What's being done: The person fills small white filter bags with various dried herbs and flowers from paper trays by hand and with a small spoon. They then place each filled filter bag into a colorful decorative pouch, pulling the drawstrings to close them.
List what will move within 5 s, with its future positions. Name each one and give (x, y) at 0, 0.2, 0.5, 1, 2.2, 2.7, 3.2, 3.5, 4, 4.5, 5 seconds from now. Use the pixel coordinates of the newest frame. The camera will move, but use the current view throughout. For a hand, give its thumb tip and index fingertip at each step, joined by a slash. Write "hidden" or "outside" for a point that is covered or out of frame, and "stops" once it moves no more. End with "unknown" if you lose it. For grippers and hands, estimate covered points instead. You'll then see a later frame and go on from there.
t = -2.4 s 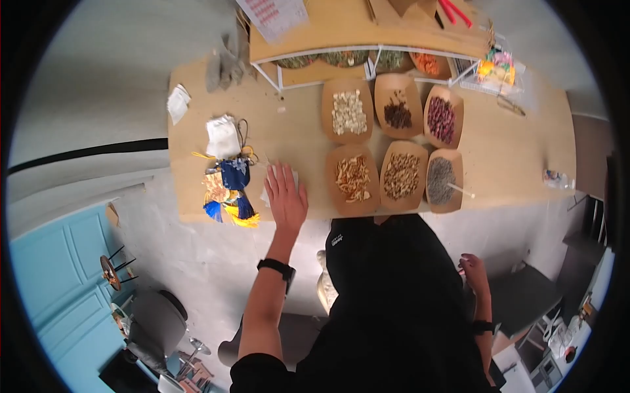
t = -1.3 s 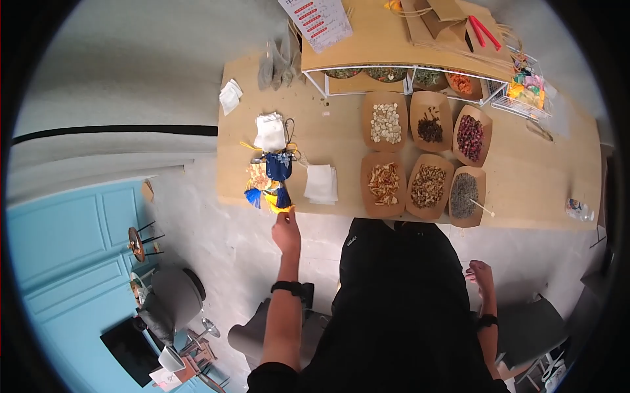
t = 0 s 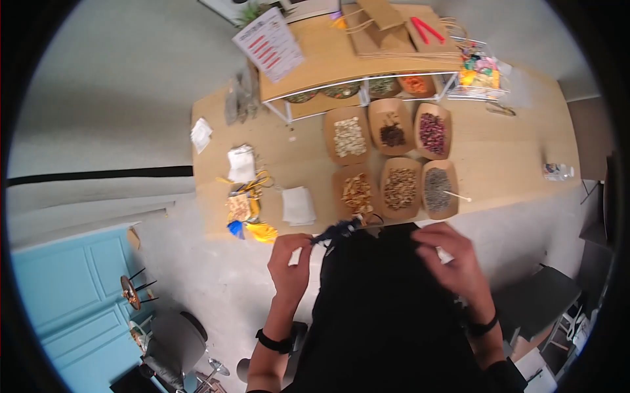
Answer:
dark blue embroidered drawstring pouch: (338, 231) (400, 247) (440, 247) (409, 253) (311, 199) (316, 175) (334, 148) (336, 146) (332, 160) (312, 170) (323, 153)
left hand: (306, 244)/(305, 242) (371, 255)/(372, 251) (419, 267)/(418, 247) (413, 283)/(410, 239) (330, 208)/(313, 188) (324, 182)/(312, 166) (336, 161)/(329, 143) (342, 156)/(335, 134) (343, 169)/(331, 149) (323, 177)/(309, 159) (332, 157)/(319, 146)
right hand: (423, 249)/(421, 240) (414, 257)/(415, 246) (444, 256)/(443, 251) (422, 271)/(421, 263) (348, 142)/(347, 124) (352, 141)/(353, 132) (343, 130)/(345, 121) (335, 133)/(333, 122) (335, 168)/(327, 158) (345, 145)/(339, 125) (349, 126)/(349, 123)

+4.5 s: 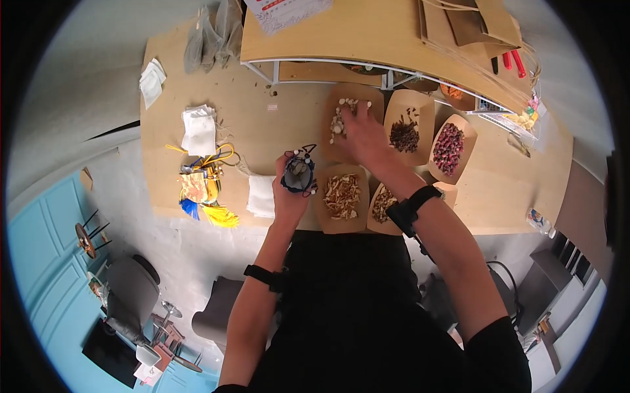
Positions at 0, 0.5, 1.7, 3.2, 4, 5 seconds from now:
dark blue embroidered drawstring pouch: (298, 174) (319, 154) (311, 161) (307, 163) (325, 149) (325, 151)
left hand: (309, 178)/(295, 153) (328, 158)/(314, 137) (324, 166)/(308, 140) (320, 163)/(306, 144) (339, 156)/(323, 133) (330, 163)/(320, 136)
right hand: (345, 136)/(345, 108) (365, 127)/(366, 120) (362, 138)/(361, 126) (350, 141)/(349, 124) (368, 137)/(366, 126) (362, 139)/(363, 130)

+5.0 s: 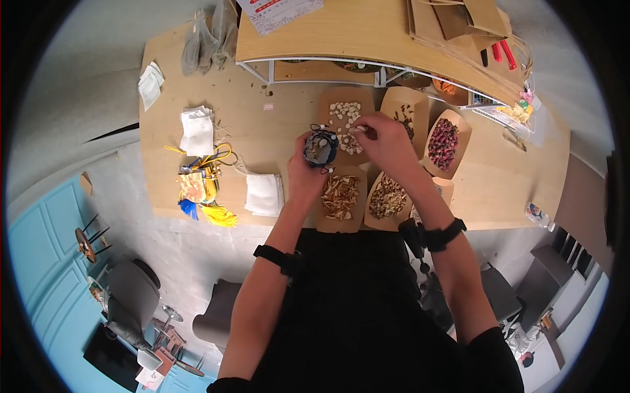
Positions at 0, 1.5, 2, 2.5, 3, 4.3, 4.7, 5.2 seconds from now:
dark blue embroidered drawstring pouch: (320, 147) (347, 139) (343, 136) (343, 141) (342, 156) (351, 267) (312, 275) (202, 221)
left hand: (325, 159)/(314, 133) (325, 154)/(322, 130) (328, 155)/(314, 136) (328, 159)/(319, 135) (329, 169)/(324, 142) (346, 273)/(358, 245) (298, 249)/(305, 241) (188, 209)/(194, 209)
right hand: (355, 134)/(356, 125) (371, 148)/(369, 142) (379, 149)/(376, 143) (382, 147)/(375, 141) (365, 164)/(351, 154) (369, 271)/(358, 248) (340, 262)/(333, 252) (365, 233)/(361, 218)

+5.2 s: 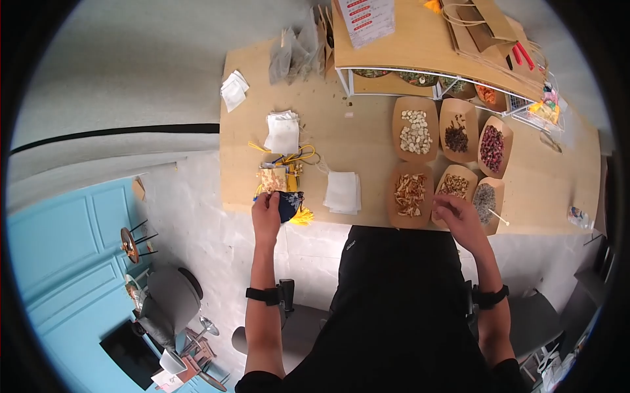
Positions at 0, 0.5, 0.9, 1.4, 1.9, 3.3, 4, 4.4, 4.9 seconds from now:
dark blue embroidered drawstring pouch: (287, 205) (266, 188) stops
small white filter bag: (343, 191) (343, 191) (343, 191) (343, 191) (349, 186) (386, 232) (412, 231) (421, 210) (427, 192)
left hand: (275, 193)/(278, 196) (297, 183)/(277, 170) (319, 191)/(311, 181) (358, 185)/(348, 179) (353, 178)/(345, 180) (374, 252)/(377, 248) (396, 246)/(405, 239) (399, 229)/(411, 219) (407, 210)/(421, 197)
right hand: (439, 210)/(435, 199) (451, 229)/(448, 220) (445, 385)/(441, 372) (472, 265)/(452, 245) (468, 232)/(461, 227) (400, 256)/(403, 245) (432, 245)/(433, 241) (444, 224)/(443, 219) (439, 208)/(438, 197)

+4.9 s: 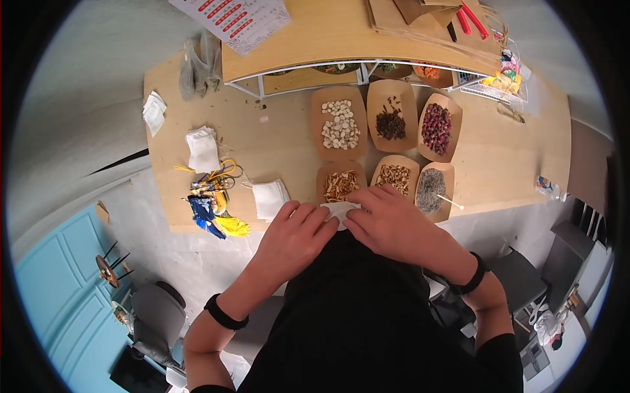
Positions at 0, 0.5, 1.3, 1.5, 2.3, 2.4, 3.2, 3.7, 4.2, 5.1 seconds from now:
small white filter bag: (340, 212) (335, 201) (336, 196) (336, 195) (325, 155) (327, 146) (335, 129) (336, 132) (328, 137) (337, 131)
left hand: (317, 235)/(332, 219) (319, 228)/(329, 215) (310, 222)/(322, 209) (311, 219)/(324, 205) (303, 184)/(317, 168) (307, 173)/(320, 158) (334, 153)/(338, 140) (334, 155)/(338, 140) (320, 160)/(326, 147) (324, 152)/(331, 142)
right hand: (353, 230)/(352, 217) (368, 223)/(352, 203) (363, 211)/(357, 205) (362, 212)/(351, 202) (339, 133)/(338, 121) (344, 126)/(344, 119) (359, 134)/(353, 129) (365, 143)/(351, 136) (359, 125)/(352, 117) (348, 128)/(345, 125)

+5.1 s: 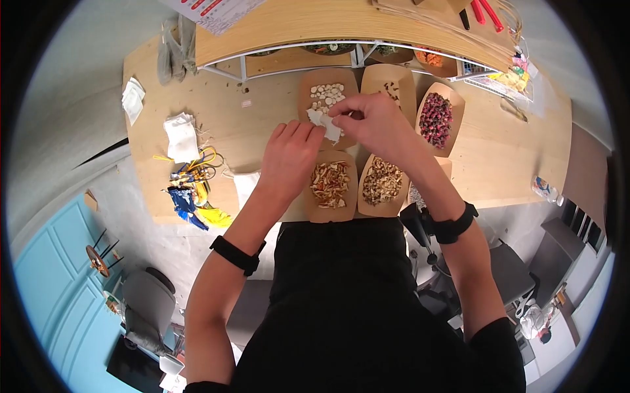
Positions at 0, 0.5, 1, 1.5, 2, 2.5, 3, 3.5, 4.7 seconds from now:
small white filter bag: (325, 125) (318, 131) (324, 126) (328, 122) (325, 123) (322, 126) (306, 129) (299, 136) (327, 120)
right hand: (339, 119)/(336, 114) (338, 110)/(336, 96) (328, 119)/(327, 103) (338, 112)/(342, 104) (336, 125)/(339, 117) (349, 110)/(346, 102) (334, 115)/(331, 104) (323, 126)/(320, 110) (340, 116)/(334, 107)

